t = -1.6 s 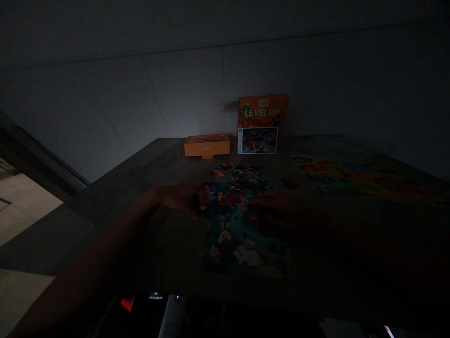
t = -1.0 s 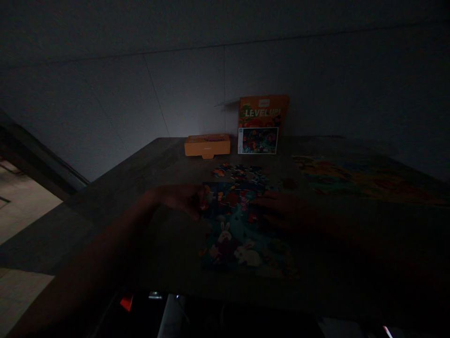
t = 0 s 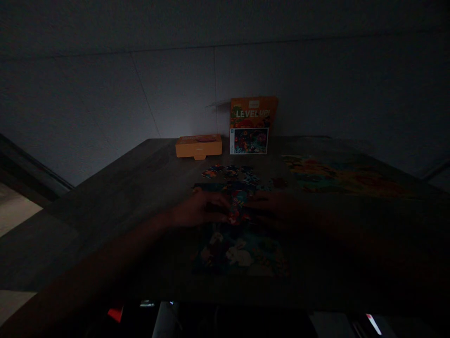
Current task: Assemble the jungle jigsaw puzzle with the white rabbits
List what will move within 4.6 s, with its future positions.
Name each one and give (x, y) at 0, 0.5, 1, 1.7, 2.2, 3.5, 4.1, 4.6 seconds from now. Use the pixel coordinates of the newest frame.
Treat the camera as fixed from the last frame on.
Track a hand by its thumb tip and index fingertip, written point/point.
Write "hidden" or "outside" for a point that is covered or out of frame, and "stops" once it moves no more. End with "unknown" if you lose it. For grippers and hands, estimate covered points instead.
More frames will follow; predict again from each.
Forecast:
light blue leaf puzzle piece: hidden hidden hidden hidden (243, 195) (237, 191) (231, 186) (228, 186)
left hand: (228, 220)/(231, 212) (220, 212)/(228, 209) (219, 212)/(228, 209) (219, 211)/(230, 205) (228, 212)/(238, 199) (228, 207)/(228, 195) (224, 192)/(222, 181) (220, 185)/(217, 183)
right hand: (257, 217)/(243, 209) (275, 199)/(265, 196) (269, 195)/(266, 187) (263, 192)/(265, 188) (250, 195)/(253, 193) (247, 198)/(244, 185) (247, 200)/(240, 185) (246, 204)/(236, 191)

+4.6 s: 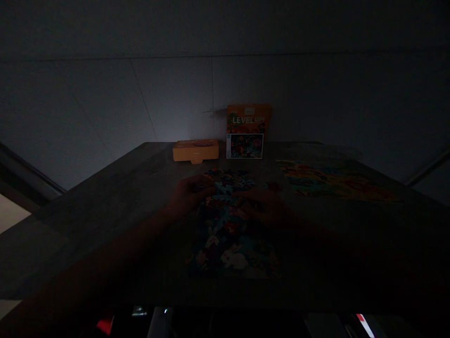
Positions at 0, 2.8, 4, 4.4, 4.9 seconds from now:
light blue leaf puzzle piece: (224, 190) (225, 206) (223, 205) (223, 201) (207, 187)
left hand: (216, 189)/(214, 187) (227, 202)/(218, 189) (223, 216)/(222, 197) (221, 211)/(222, 194) (207, 197)/(203, 182)

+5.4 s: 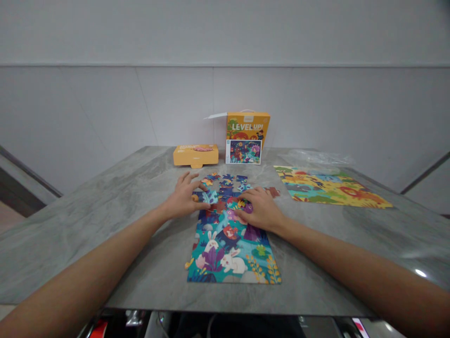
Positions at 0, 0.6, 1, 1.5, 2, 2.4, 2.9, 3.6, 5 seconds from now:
light blue leaf puzzle piece: (210, 197) (221, 215) stops
blue and maroon patterned puzzle piece: hidden hidden hidden hidden (244, 188) (244, 188) (245, 192) (227, 194) (205, 196)
left hand: (208, 208)/(205, 192) (212, 212)/(216, 200) (213, 209)/(213, 199) (215, 208)/(224, 205) (212, 204)/(220, 204) (212, 205)/(222, 204) (213, 214)/(229, 213) (220, 222)/(235, 194) (213, 203)/(212, 190)
right hand: (235, 210)/(237, 201) (235, 208)/(237, 199) (229, 219)/(228, 209) (232, 218)/(230, 210) (250, 193)/(249, 188) (250, 194)/(248, 191) (250, 196)/(249, 188) (237, 208)/(234, 196) (232, 218)/(228, 200)

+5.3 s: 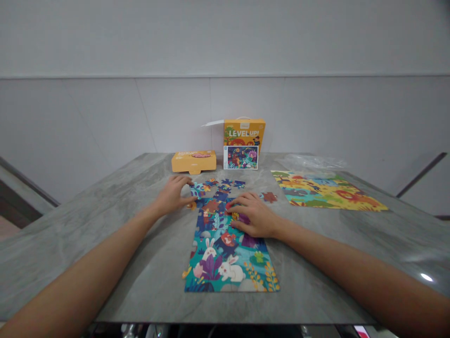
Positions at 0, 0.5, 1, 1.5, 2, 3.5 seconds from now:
partly assembled rabbit puzzle: (231, 245) (231, 245) (231, 245) (231, 245) (231, 244) (232, 231)
blue and maroon patterned puzzle piece: (197, 192) (189, 199) (191, 211) (189, 219) (189, 221) (194, 233)
left hand: (197, 198)/(194, 187) (187, 206)/(186, 195) (185, 220)/(187, 207) (183, 229)/(185, 214) (183, 231)/(185, 216) (184, 246)/(190, 226)
right hand: (232, 225)/(227, 215) (233, 224)/(227, 213) (233, 224)/(227, 213) (233, 223)/(227, 213) (232, 297)/(208, 258) unknown

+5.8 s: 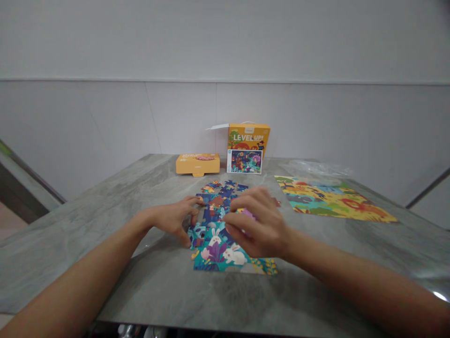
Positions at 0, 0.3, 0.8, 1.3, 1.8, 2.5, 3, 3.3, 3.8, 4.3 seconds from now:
blue and maroon patterned puzzle piece: (198, 237) (195, 235) (195, 231) (195, 231) (193, 230) (187, 233) (211, 218) (217, 219) (221, 217) (221, 217)
left hand: (189, 250)/(193, 228) (196, 230)/(192, 224) (199, 223)/(190, 221) (198, 230)/(198, 223) (196, 226)/(188, 222) (191, 228)/(194, 228) (212, 215)/(211, 212) (208, 216)/(213, 210) (212, 223)/(218, 211) (213, 225)/(220, 210)
right hand: (230, 232)/(221, 224) (214, 251)/(203, 242) (216, 248)/(205, 243) (216, 248)/(205, 241) (215, 248)/(205, 241) (216, 248)/(205, 241) (216, 237)/(209, 223) (221, 226)/(218, 220) (222, 223)/(222, 221) (235, 202)/(234, 203)

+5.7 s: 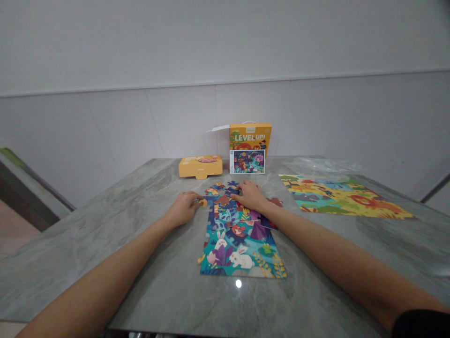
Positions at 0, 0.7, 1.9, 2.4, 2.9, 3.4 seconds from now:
dark blue puzzle piece: (233, 192) (213, 210) (193, 249) (198, 224) (206, 203) (210, 200)
left hand: (200, 204)/(205, 203) (212, 210)/(213, 206) (194, 250)/(188, 241) (200, 221)/(190, 221) (204, 198)/(197, 201) (205, 201)/(205, 199)
right hand: (232, 196)/(237, 192) (214, 208)/(210, 200) (218, 217)/(214, 219) (218, 219)/(213, 219) (218, 215)/(215, 215) (217, 229)/(220, 228)

